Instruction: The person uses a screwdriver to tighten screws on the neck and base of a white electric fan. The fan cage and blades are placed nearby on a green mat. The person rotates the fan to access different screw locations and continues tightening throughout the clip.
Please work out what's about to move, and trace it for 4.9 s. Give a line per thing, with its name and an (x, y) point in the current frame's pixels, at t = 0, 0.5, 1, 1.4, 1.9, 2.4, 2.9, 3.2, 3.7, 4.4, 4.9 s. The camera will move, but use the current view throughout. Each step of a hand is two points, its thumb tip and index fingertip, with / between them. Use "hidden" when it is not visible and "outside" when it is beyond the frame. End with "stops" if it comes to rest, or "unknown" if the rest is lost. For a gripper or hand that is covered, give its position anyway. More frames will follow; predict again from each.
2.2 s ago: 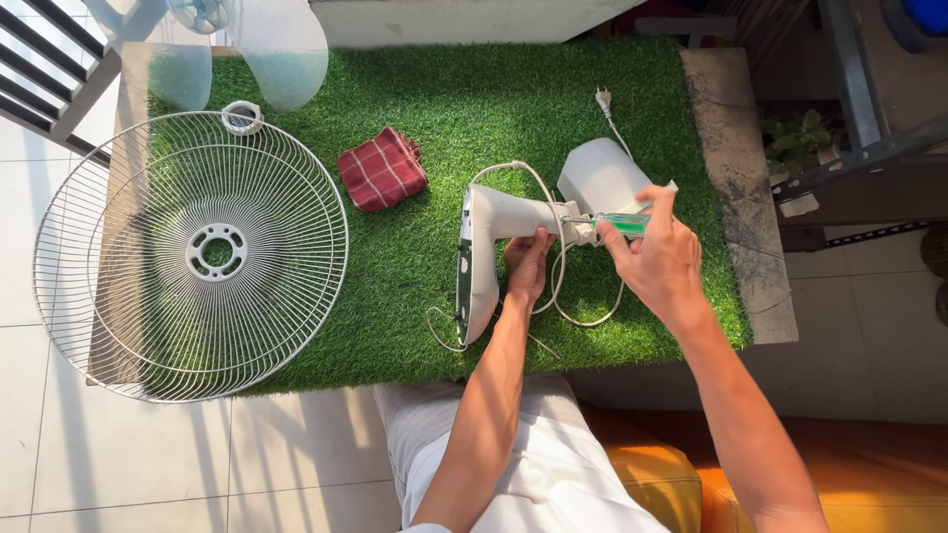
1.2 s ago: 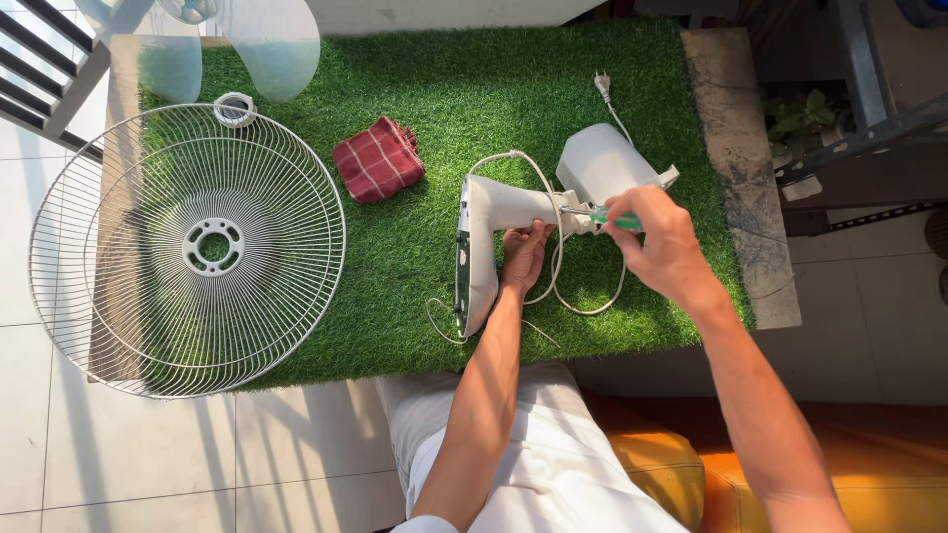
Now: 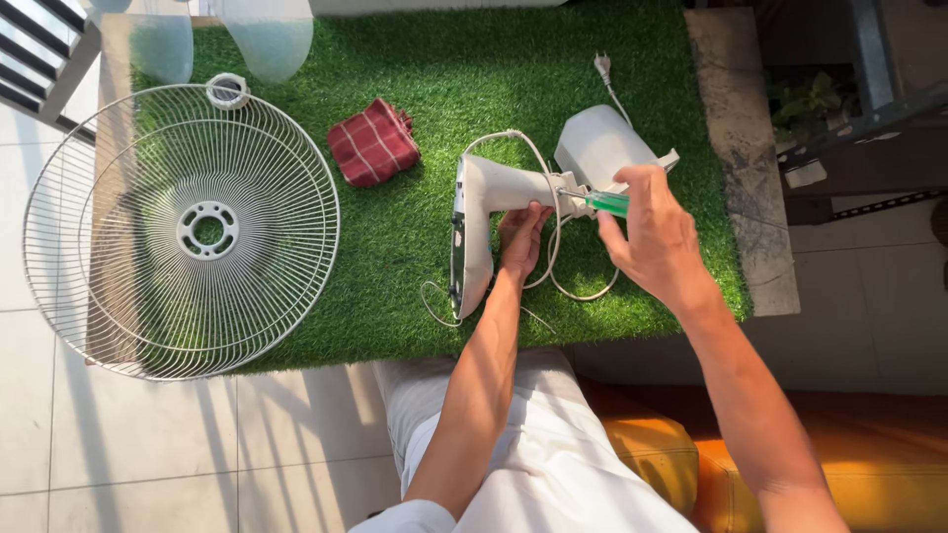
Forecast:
green-handled screwdriver: (601, 200) (613, 210) (615, 214) (610, 207) (617, 190) (615, 200) (616, 183) (619, 182) (622, 193) (622, 195) (624, 184)
left hand: (536, 205)/(536, 195) (541, 208)/(535, 198) (541, 208)/(534, 202) (543, 206)/(537, 198) (556, 201)/(543, 190) (557, 200)/(546, 192) (556, 201)/(545, 197) (556, 207)/(539, 190) (559, 200)/(537, 178) (556, 198)/(537, 188) (569, 201)/(553, 187)
right hand: (606, 213)/(628, 185) (627, 203)/(654, 213) (622, 219)/(641, 222) (618, 225)/(644, 200) (627, 180)/(646, 199) (620, 225)/(634, 203) (623, 194)/(634, 180) (626, 193)/(636, 179) (628, 209)/(648, 198) (625, 215)/(645, 203) (633, 199)/(656, 175)

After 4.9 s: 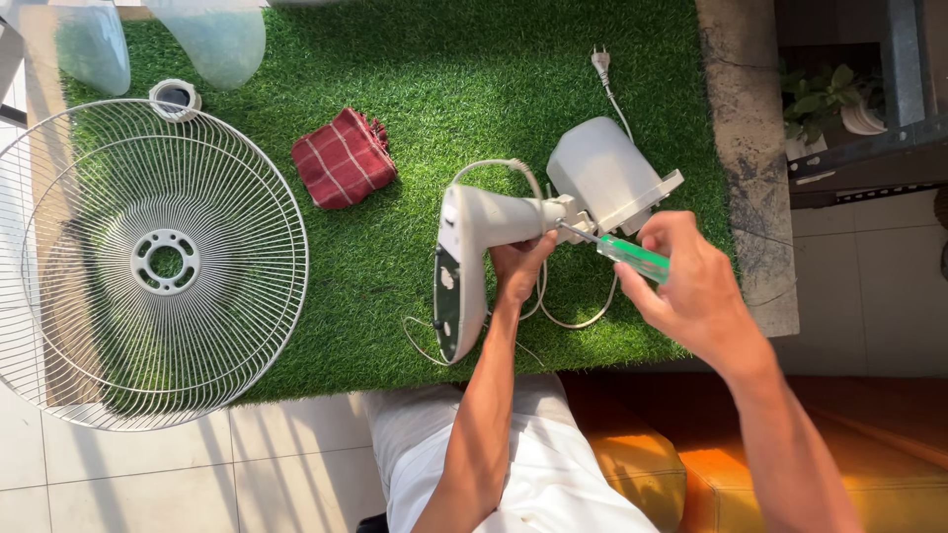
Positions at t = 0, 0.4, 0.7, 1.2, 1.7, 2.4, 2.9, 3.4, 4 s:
green-handled screwdriver: (613, 247) (634, 237) (636, 236) (611, 233) (601, 226) (590, 244) (591, 249) (602, 274) (559, 281)
right hand: (622, 268)/(650, 240) (664, 221)/(668, 240) (654, 251)/(675, 226) (632, 229)/(657, 233) (611, 201)/(629, 200) (595, 252)/(624, 234) (598, 255)/(599, 243) (617, 293)/(624, 273) (555, 234)/(562, 211)

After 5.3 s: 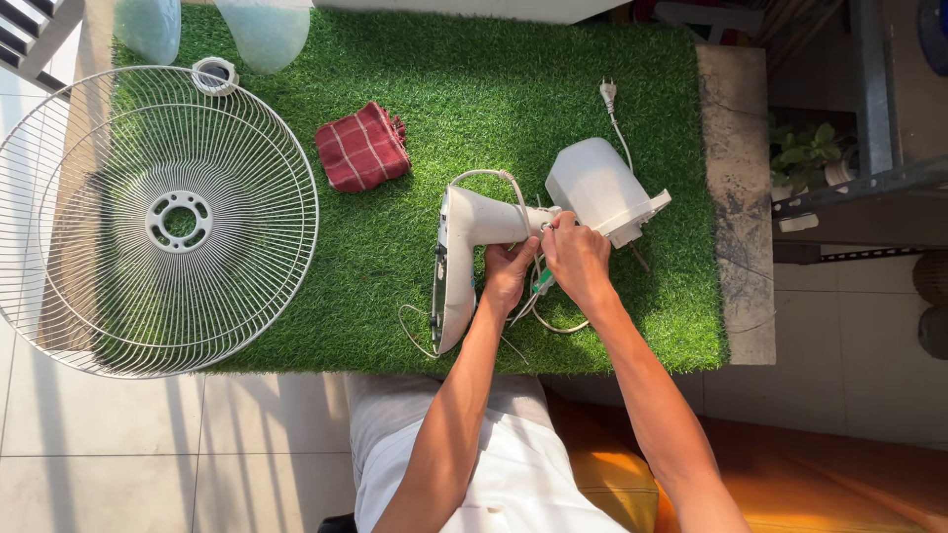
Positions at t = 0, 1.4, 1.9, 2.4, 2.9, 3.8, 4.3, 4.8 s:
green-handled screwdriver: (542, 283) (551, 285) (550, 284) (556, 289) (551, 283) (552, 282) (547, 281) (565, 308)
metal bolt: hidden (555, 230) (555, 229) (557, 231) (556, 229) (553, 227) (559, 224) (577, 228)
right hand: (545, 230)/(557, 227) (553, 238)/(565, 225) (550, 235)/(559, 224) (566, 241)/(559, 222) (550, 233)/(555, 222) (547, 235)/(560, 225) (554, 225)/(566, 223) (582, 235)/(582, 225)

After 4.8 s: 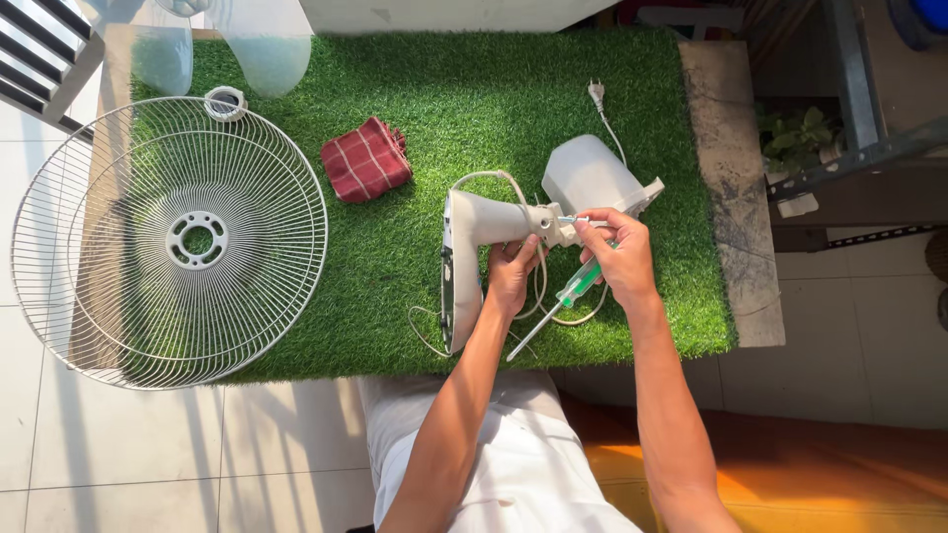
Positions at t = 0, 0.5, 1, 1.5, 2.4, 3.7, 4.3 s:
green-handled screwdriver: (567, 296) (573, 315) (564, 355) (585, 326) (577, 291) (560, 278) (559, 277)
metal bolt: (573, 219) (587, 246) (530, 292) (580, 254) (570, 223) hidden hidden
small metal nut: hidden hidden (525, 293) (472, 287) (390, 277) stops
left hand: (534, 240)/(523, 222) (530, 259)/(533, 253) (541, 302)/(542, 272) (424, 273)/(424, 258) (559, 252)/(548, 240) (532, 236)/(524, 220) (542, 252)/(543, 237)
right hand: (578, 224)/(578, 216) (594, 252)/(591, 247) (541, 290)/(542, 300) (588, 261)/(587, 259) (575, 231)/(581, 220) (541, 228)/(556, 225) (548, 224)/(559, 225)

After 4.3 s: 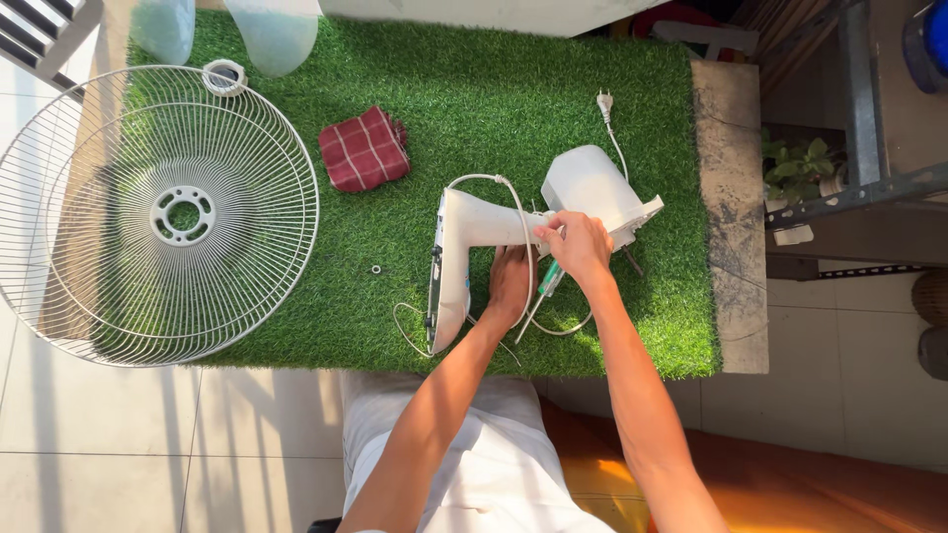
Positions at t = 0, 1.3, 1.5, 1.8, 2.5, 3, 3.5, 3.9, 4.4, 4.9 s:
green-handled screwdriver: (547, 284) (599, 248) (601, 251) (578, 248) (569, 244) (574, 247) (578, 247) (581, 249) (584, 247) (576, 237)
left hand: (531, 258)/(533, 242) (521, 236)/(521, 230) (523, 234)/(520, 227) (527, 238)/(517, 226) (525, 232)/(519, 221) (529, 232)/(524, 220) (536, 238)/(528, 219) (527, 230)/(523, 218) (527, 231)/(524, 220) (528, 237)/(527, 228)
right hand: (539, 230)/(550, 232) (638, 224)/(642, 228) (637, 226)/(643, 230) (587, 232)/(597, 238) (566, 236)/(580, 238) (562, 237)/(575, 239) (562, 238)/(575, 237) (565, 236)/(579, 238) (569, 232)/(582, 234) (581, 223)/(593, 226)

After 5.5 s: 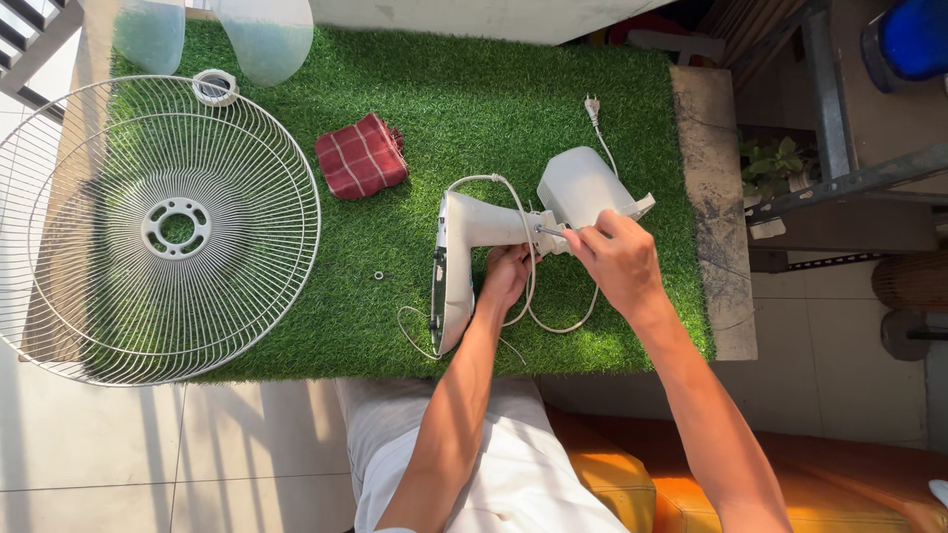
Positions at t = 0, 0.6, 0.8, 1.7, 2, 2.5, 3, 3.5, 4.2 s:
right hand: (569, 234)/(585, 239) (567, 232)/(584, 234) (569, 230)/(585, 231) (567, 245)/(584, 232) (586, 258)/(598, 233) (603, 246)/(618, 218) (606, 232)/(612, 214) (578, 246)/(601, 213) (566, 229)/(599, 207)

